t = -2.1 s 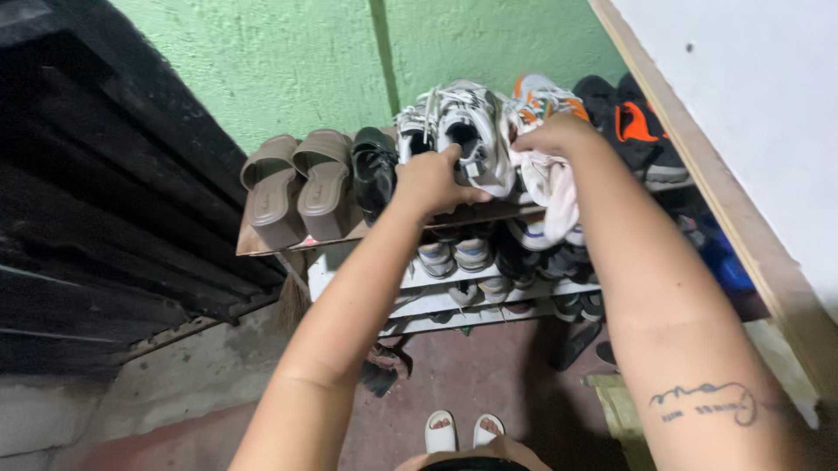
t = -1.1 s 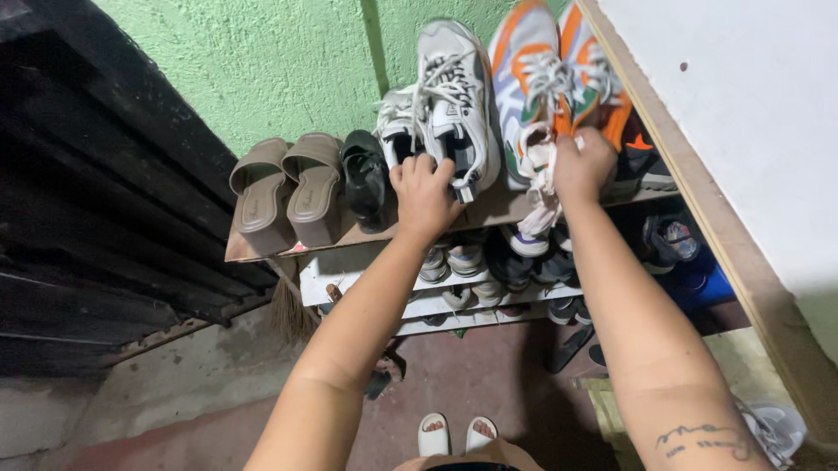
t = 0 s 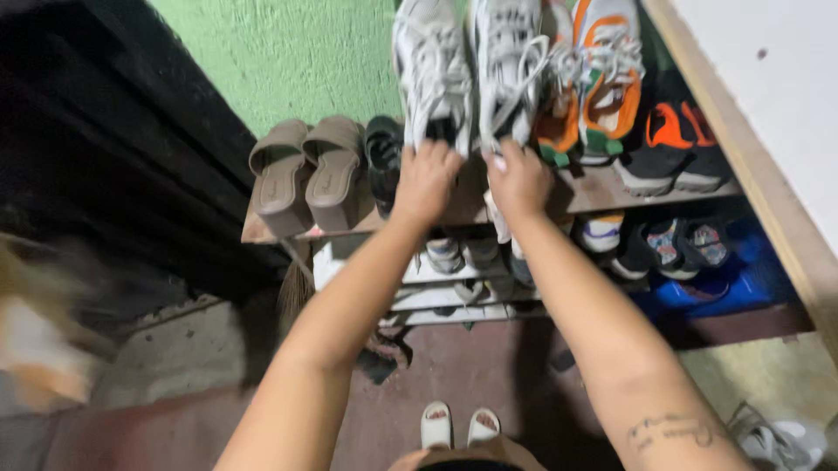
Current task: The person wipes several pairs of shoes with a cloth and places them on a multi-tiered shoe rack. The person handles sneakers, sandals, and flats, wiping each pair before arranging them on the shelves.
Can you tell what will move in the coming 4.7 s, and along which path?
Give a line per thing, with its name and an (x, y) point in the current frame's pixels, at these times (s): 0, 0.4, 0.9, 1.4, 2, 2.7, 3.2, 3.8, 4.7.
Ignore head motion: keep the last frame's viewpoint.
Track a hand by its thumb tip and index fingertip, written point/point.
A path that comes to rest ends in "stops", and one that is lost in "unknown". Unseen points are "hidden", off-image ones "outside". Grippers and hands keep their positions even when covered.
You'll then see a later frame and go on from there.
pale pink cloth: (499, 216) (486, 214) (457, 252) (400, 241) (397, 243) (390, 245) (387, 243) (391, 249) (376, 245)
chunky white and black sneaker: (433, 72) (412, 74) (427, 101) stops
chunky white and black sneaker: (505, 68) (475, 72) (481, 90) stops
taupe slide sandal: (280, 177) (280, 177) (280, 177) (260, 168) (256, 159) (219, 88) (226, 78) (240, 84) (245, 84)
taupe slide sandal: (333, 170) (333, 170) (333, 170) (333, 170) (309, 164) (288, 85) (305, 77) (309, 93) (309, 93)
glossy black strap flat: (382, 160) (382, 160) (382, 160) (363, 150) (360, 154) (354, 154) (353, 151) (366, 148) (358, 122)
left hand: (448, 173)/(456, 164) (437, 152)/(441, 141) (385, 195)/(350, 154) (347, 209)/(303, 175) (307, 162)/(273, 169) (266, 97)/(264, 113) (295, 99)/(268, 104) (285, 107)/(280, 116) (296, 107)/(289, 111)
right hand: (485, 159)/(500, 158) (466, 166)/(475, 151) (436, 208)/(448, 192) (356, 196)/(380, 146) (363, 197)/(377, 161) (361, 204)/(376, 166) (357, 204)/(367, 165) (370, 209)/(388, 178) (364, 209)/(379, 183)

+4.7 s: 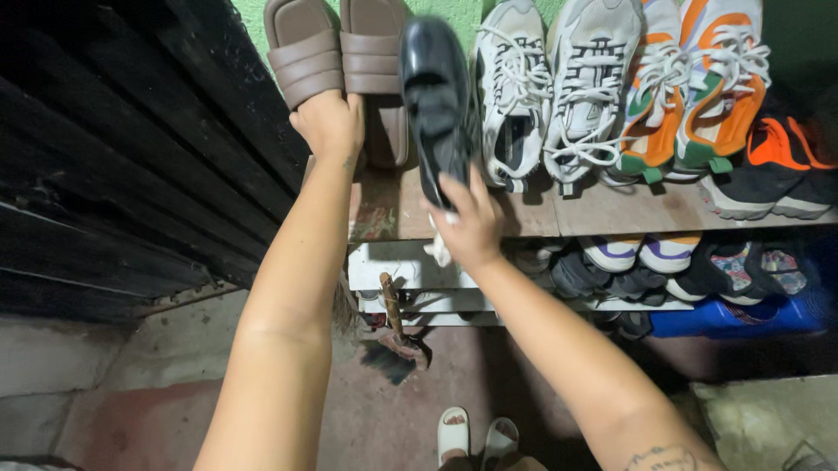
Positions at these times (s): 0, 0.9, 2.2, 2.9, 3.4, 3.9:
pale pink cloth: (439, 246) (412, 223) (648, 359) (792, 411) outside outside
taupe slide sandal: (305, 63) (293, 63) (305, 108) (305, 108) hidden hidden
glossy black strap flat: (436, 111) (429, 77) (429, 77) (429, 77) hidden hidden
left hand: (352, 90)/(342, 92) (360, 133)/(286, 111) (686, 347)/(673, 308) (826, 366)/(821, 353) outside outside
right hand: (425, 205)/(447, 179) (401, 214)/(411, 196) (710, 280)/(685, 292) outside/(802, 360) outside outside

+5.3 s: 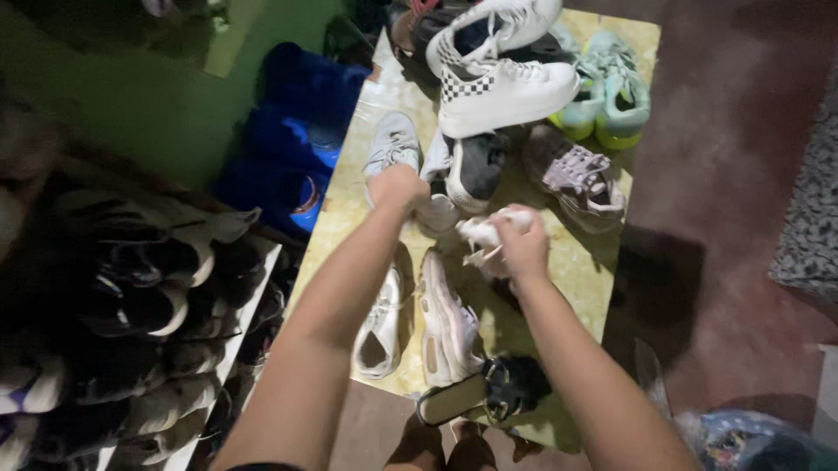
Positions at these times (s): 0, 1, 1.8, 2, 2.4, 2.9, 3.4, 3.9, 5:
pale pink cloth: (488, 235) (381, 197) (364, 262) (423, 184) (392, 198) (335, 212) stops
white canvas sneaker: (392, 154) (341, 290) (338, 304) (328, 308) (232, 339) (2, 421) outside outside outside
white canvas sneaker: (437, 183) (398, 314) (399, 322) (379, 323) (265, 367) outside outside outside outside
left hand: (419, 194)/(407, 189) (362, 361)/(357, 354) (361, 372)/(357, 362) (347, 375)/(346, 364) (257, 409)/(260, 396) outside/(74, 465) outside outside outside
right hand: (496, 222)/(508, 212) (369, 221)/(364, 209) (384, 270)/(371, 259) (415, 221)/(415, 203) (391, 239)/(398, 215) (119, 424)/(129, 347) (65, 289)/(68, 262) outside outside

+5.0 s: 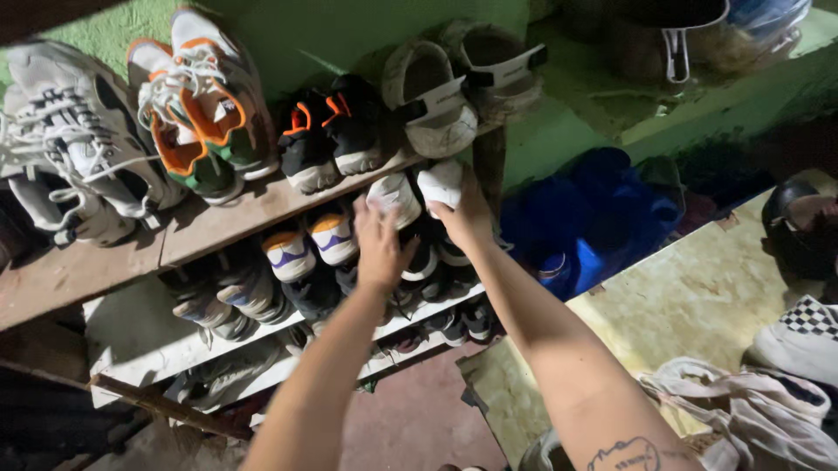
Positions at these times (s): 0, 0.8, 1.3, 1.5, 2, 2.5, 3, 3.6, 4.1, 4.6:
pale pink cloth: (740, 416) (740, 416) (740, 416) (740, 416) (740, 416) (740, 416) (740, 416) outside outside outside
white canvas sneaker: (394, 199) (400, 186) (391, 185) (397, 178) (393, 186) (396, 190) (379, 191) stops
white canvas sneaker: (441, 183) (479, 164) (479, 164) (479, 164) (475, 163) (439, 176) (425, 174) stops
black canvas sneaker with white sole: outside outside outside outside outside outside outside outside outside (748, 426)
left hand: (415, 241)/(396, 206) (424, 247)/(372, 212) (410, 203)/(351, 198) (412, 184)/(385, 194) (404, 195)/(402, 202) (413, 200)/(381, 204) (547, 311)/(515, 284) outside/(703, 467) (755, 425)/(768, 417) outside/(679, 459)
right hand: (430, 203)/(466, 161) (468, 219)/(483, 196) (473, 224)/(494, 194) (467, 213)/(484, 204) (468, 176)/(508, 149) (424, 202)/(468, 154) (546, 326)/(562, 314) outside outside (732, 450)/(727, 452)

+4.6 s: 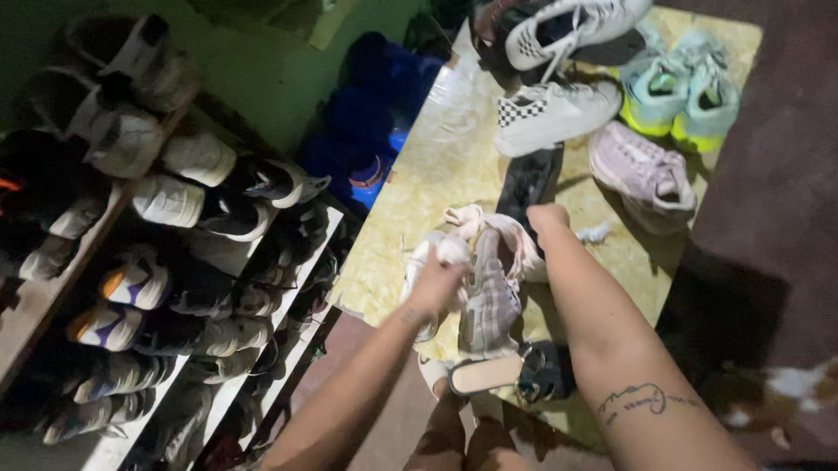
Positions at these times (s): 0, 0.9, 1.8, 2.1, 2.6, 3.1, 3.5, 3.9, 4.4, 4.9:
pale pink cloth: (478, 235) (501, 273) (556, 402) (498, 329) (456, 340) (420, 349) (433, 336) (433, 336) (433, 336) hidden
black canvas sneaker with white sole: (529, 186) (527, 208) (433, 385) (334, 417) (313, 438) (290, 442) (197, 455) outside outside outside
left hand: (466, 266)/(457, 245) (460, 301)/(441, 271) (419, 433)/(457, 409) (331, 460)/(355, 423) outside/(308, 430) outside/(285, 435) outside/(207, 458) outside outside outside
right hand: (528, 210)/(533, 212) (591, 231)/(597, 221) (495, 430)/(489, 427) (457, 391)/(466, 373) (444, 354)/(451, 340) (390, 338)/(378, 318) (213, 450)/(228, 423) outside outside outside

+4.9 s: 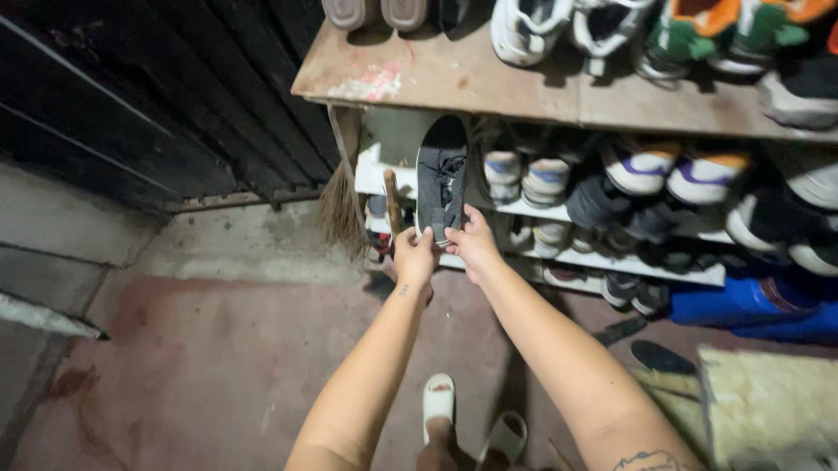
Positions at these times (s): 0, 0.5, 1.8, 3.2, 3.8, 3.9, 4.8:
black canvas sneaker with white sole: (443, 177) (419, 150) (418, 122) stops
gray sneaker with blue heel: (501, 170) (501, 170) (501, 170) (476, 139) (503, 149) (506, 151) (532, 156)
gray sneaker with blue heel: (546, 179) (546, 179) (546, 179) (546, 179) (549, 155) (540, 161) (588, 158)
left hand: (429, 227)/(423, 224) (423, 189)/(407, 178) (615, 182)/(590, 138) (490, 153)/(461, 138) (520, 169)/(483, 145) (526, 169)/(488, 142) (542, 190)/(501, 158)
right hand: (448, 231)/(460, 206) (429, 177)/(439, 161) (647, 177)/(684, 176) (565, 111)/(596, 98) (563, 127)/(592, 109) (537, 129)/(573, 114) (540, 191)/(565, 173)

